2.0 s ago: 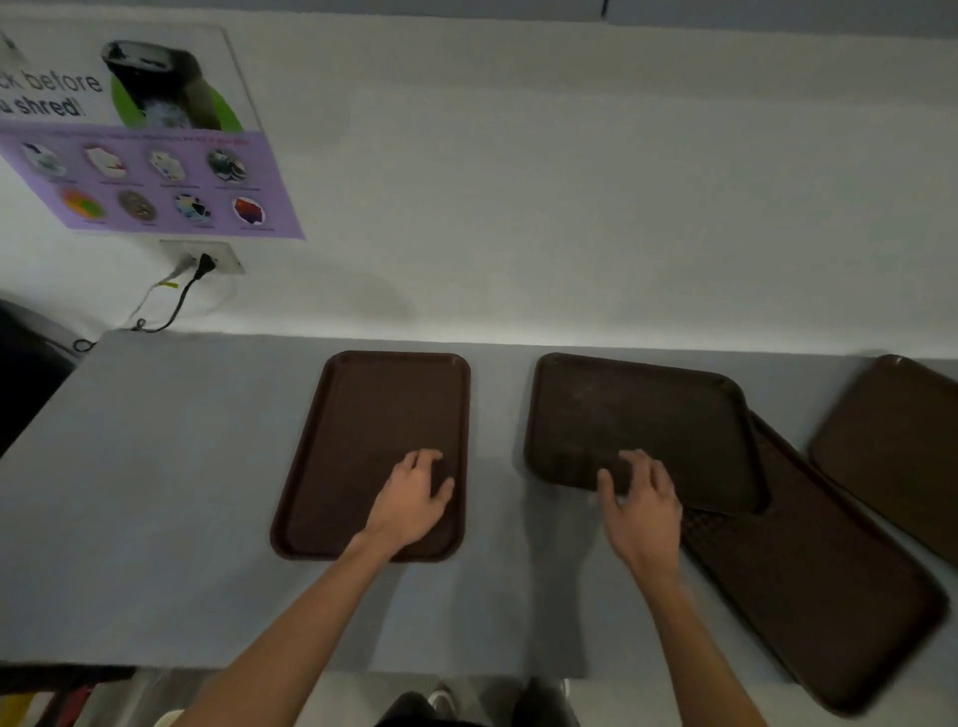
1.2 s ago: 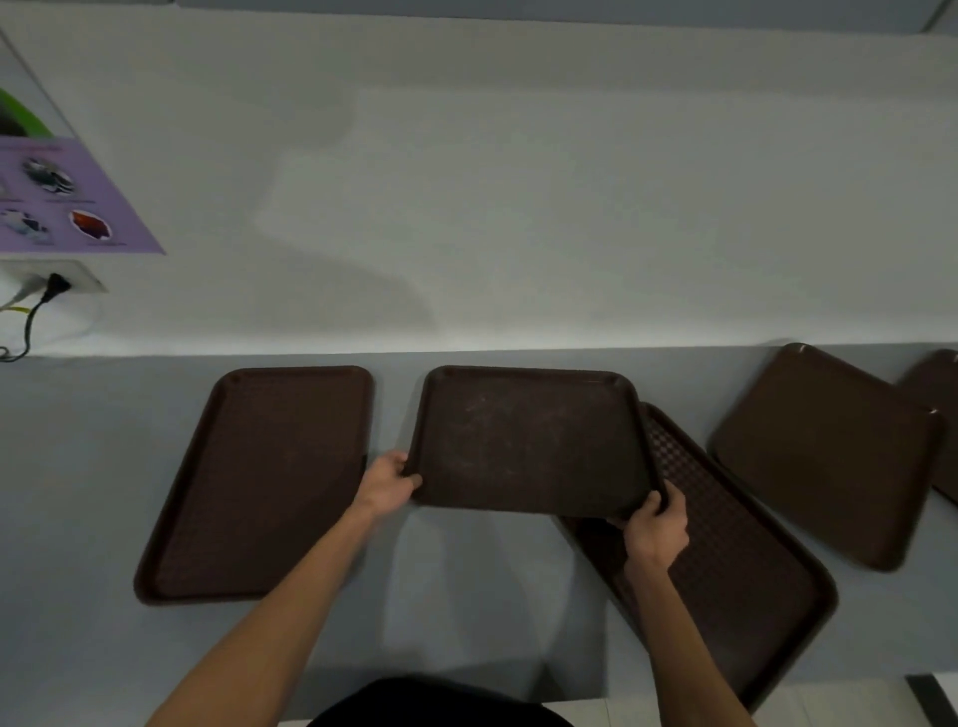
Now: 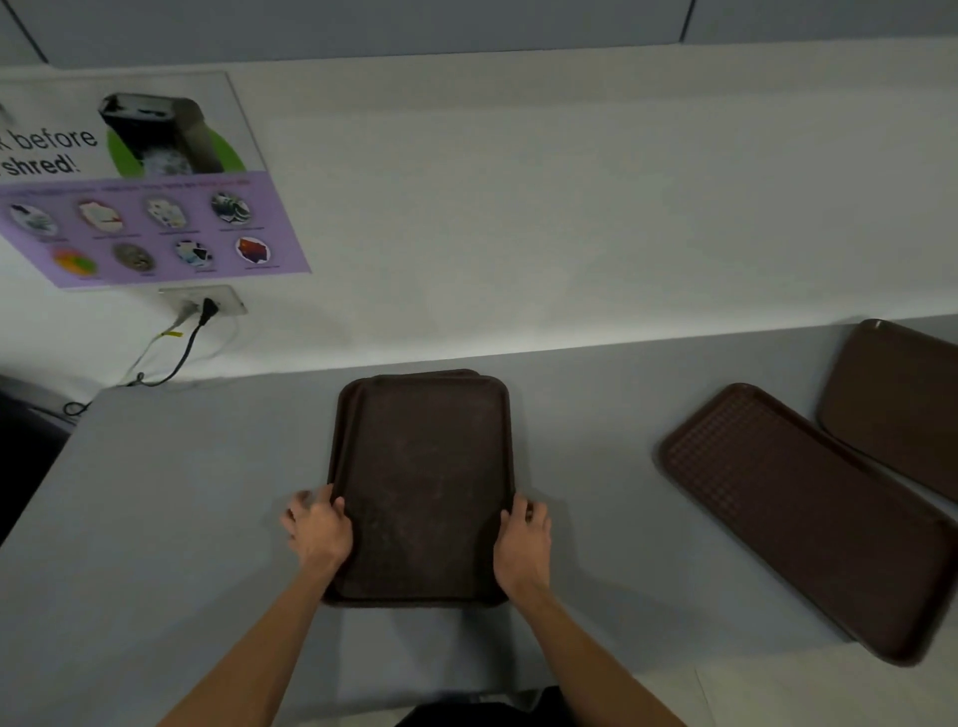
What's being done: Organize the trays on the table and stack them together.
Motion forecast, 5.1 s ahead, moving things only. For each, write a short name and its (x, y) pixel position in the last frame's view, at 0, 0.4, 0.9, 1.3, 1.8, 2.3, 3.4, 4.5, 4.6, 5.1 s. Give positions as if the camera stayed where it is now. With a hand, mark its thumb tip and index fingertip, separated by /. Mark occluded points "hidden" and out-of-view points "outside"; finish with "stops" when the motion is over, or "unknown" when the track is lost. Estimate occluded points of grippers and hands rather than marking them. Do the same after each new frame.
dark brown scuffed tray: (425, 486) (430, 485) (554, 484) (581, 482) (581, 482) (581, 482) hidden hidden hidden hidden
brown grid-textured tray: (813, 514) (813, 514) (813, 514) (813, 514) (797, 501) (665, 481) (560, 484) stops
lighter brown smooth tray: (906, 405) (906, 405) (906, 405) (906, 405) (906, 405) (906, 405) (906, 405) (862, 447) (836, 452) (681, 444)
left hand: (334, 507)/(328, 498) (344, 521)/(343, 506) (465, 511)/(461, 497) (554, 492)/(533, 466) (729, 492)/(702, 487) (591, 429)/(587, 418) (490, 479)/(477, 469) (727, 457)/(724, 462) (734, 436)/(727, 451) (665, 421)/(673, 413)
right hand: (509, 515)/(518, 502) (514, 505)/(527, 484) (637, 514)/(650, 487) (732, 544)/(735, 512) (747, 517)/(738, 493) (731, 484)/(742, 453) (662, 504)/(667, 485) (837, 484)/(830, 473) (828, 486)/(819, 477) (765, 523)/(743, 504)

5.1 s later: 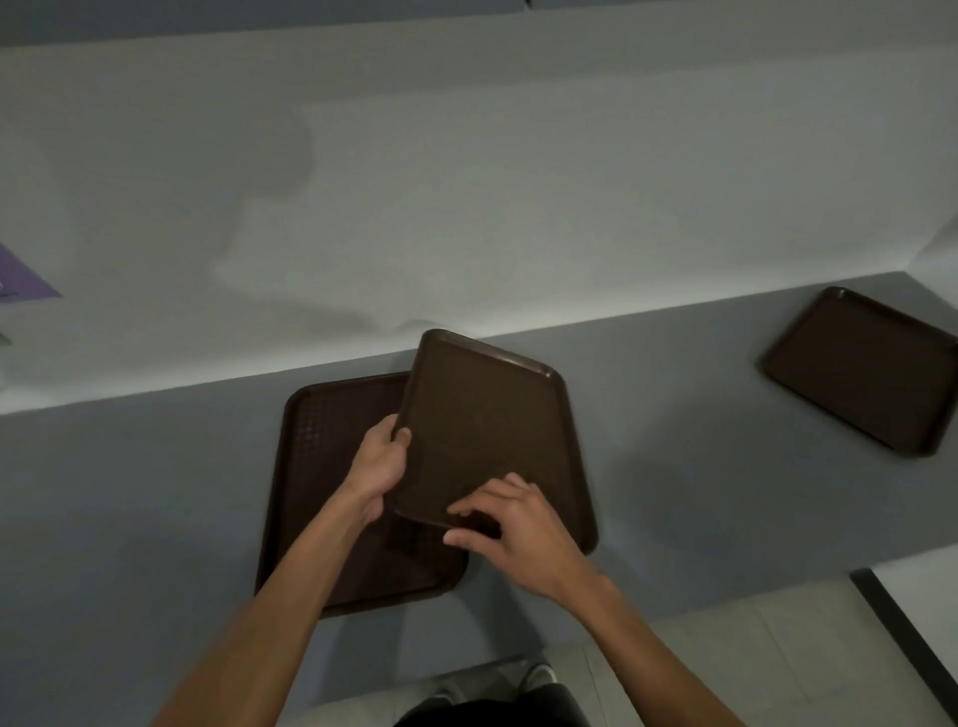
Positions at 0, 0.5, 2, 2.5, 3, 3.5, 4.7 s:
lighter brown smooth tray: (488, 442) (381, 468) (320, 471) (320, 471) (320, 471) (320, 471) hidden
dark reddish-brown textured tray: (868, 369) (868, 369) (868, 369) (896, 362) (874, 364) (654, 390) (367, 481)
left hand: (403, 426)/(419, 417) (262, 507)/(269, 491) (640, 404)/(637, 382) (794, 388)/(775, 372) (754, 362)/(731, 352) (570, 371)/(563, 366) (271, 550)/(255, 523)
right hand: (451, 528)/(453, 507) (462, 491)/(465, 482) (797, 447)/(802, 440) (919, 430)/(953, 454) (920, 456)/(930, 448) (769, 496)/(773, 479) (444, 505)/(457, 482)

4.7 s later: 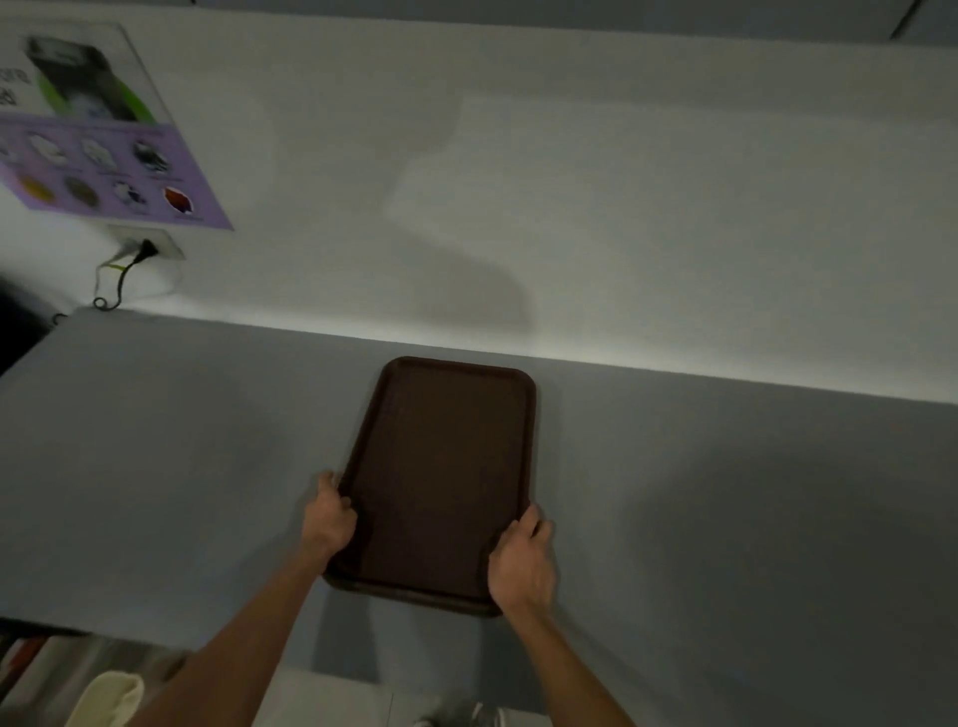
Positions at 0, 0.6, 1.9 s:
dark reddish-brown textured tray: (442, 477) (365, 467) (29, 432)
left hand: (341, 513)/(333, 481) (266, 503)/(277, 491) outside/(7, 454)
right hand: (512, 530)/(530, 510) (452, 512)/(463, 508) (124, 489)/(151, 477)

